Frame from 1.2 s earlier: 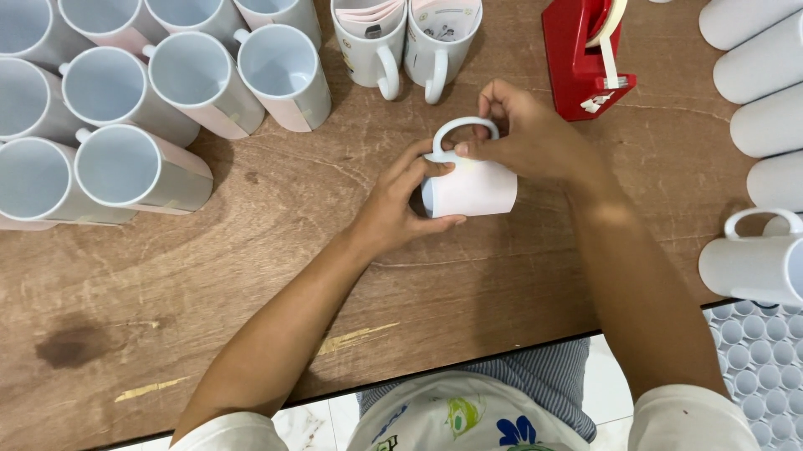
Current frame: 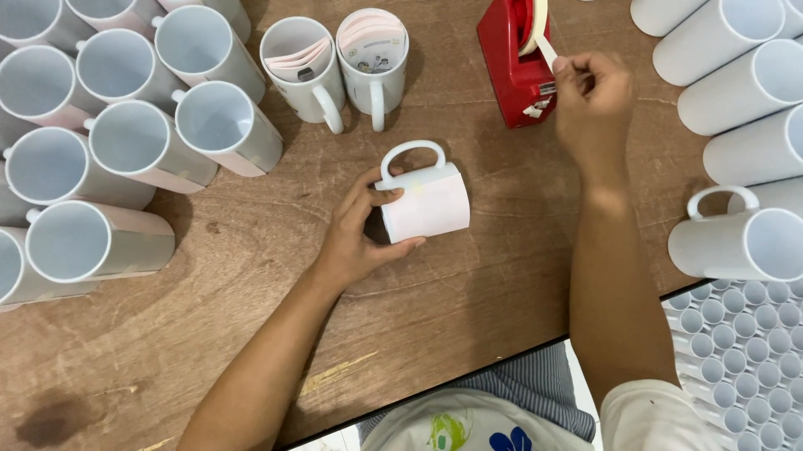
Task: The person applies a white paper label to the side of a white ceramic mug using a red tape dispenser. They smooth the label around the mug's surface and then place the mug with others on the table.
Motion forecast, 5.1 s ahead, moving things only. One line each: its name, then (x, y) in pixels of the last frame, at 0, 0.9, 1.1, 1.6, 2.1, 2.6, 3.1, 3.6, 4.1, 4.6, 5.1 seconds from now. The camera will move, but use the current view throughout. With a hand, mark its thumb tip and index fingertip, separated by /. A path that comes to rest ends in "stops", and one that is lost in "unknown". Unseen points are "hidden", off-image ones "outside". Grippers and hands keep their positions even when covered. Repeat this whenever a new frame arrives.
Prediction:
white ceramic mug with paper label: (424, 203) (424, 203) (424, 202) (421, 196) (420, 193) (423, 196) (423, 198) (421, 196) (421, 196) (423, 199) (431, 231)
small piece of tape: (552, 59) (553, 101) (554, 101) (590, 87) (442, 229) (434, 230) hidden hidden hidden hidden hidden
left hand: (419, 245)/(397, 195) (419, 244)/(396, 195) (417, 243)/(395, 192) (420, 236)/(392, 187) (422, 230)/(390, 184) (423, 236)/(393, 188) (424, 237)/(394, 192) (424, 236)/(393, 188) (423, 231)/(390, 180) (427, 255)/(398, 209) (408, 234)/(371, 187)
right hand: (560, 59)/(556, 84) (550, 100)/(596, 78) (552, 102)/(595, 79) (591, 92)/(619, 68) (446, 236)/(483, 239) (437, 231)/(474, 236) (436, 231)/(470, 232) (437, 231)/(477, 220) (443, 224)/(456, 219) (440, 226)/(456, 235) (441, 263)/(476, 217)

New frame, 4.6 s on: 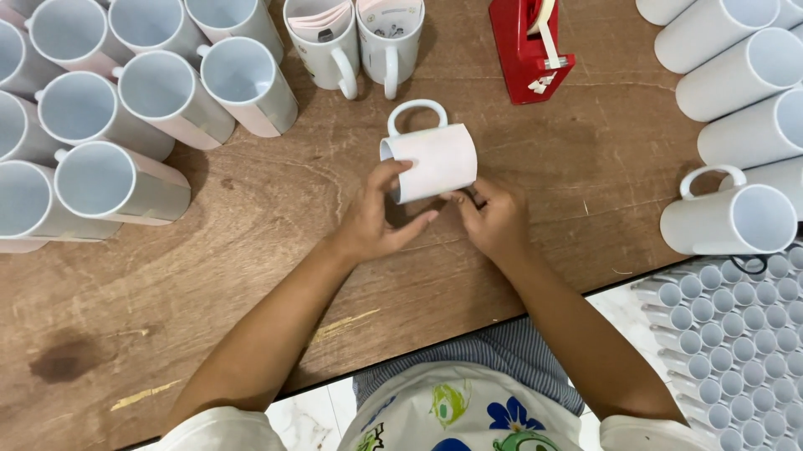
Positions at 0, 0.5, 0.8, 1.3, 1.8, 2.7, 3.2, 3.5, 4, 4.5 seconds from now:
white ceramic mug with paper label: (429, 162) (437, 187) (435, 180) (436, 168) stops
left hand: (430, 216)/(406, 167) (415, 188)/(382, 144) (415, 184)/(395, 141) (429, 197)/(394, 131) (435, 203)/(409, 148) stops
right hand: (444, 190)/(459, 199) (445, 217)/(480, 174) (446, 197)/(475, 165) (449, 176)/(471, 154) (423, 24)/(428, 4) outside (408, 4)/outside (410, 16)/outside outside unknown

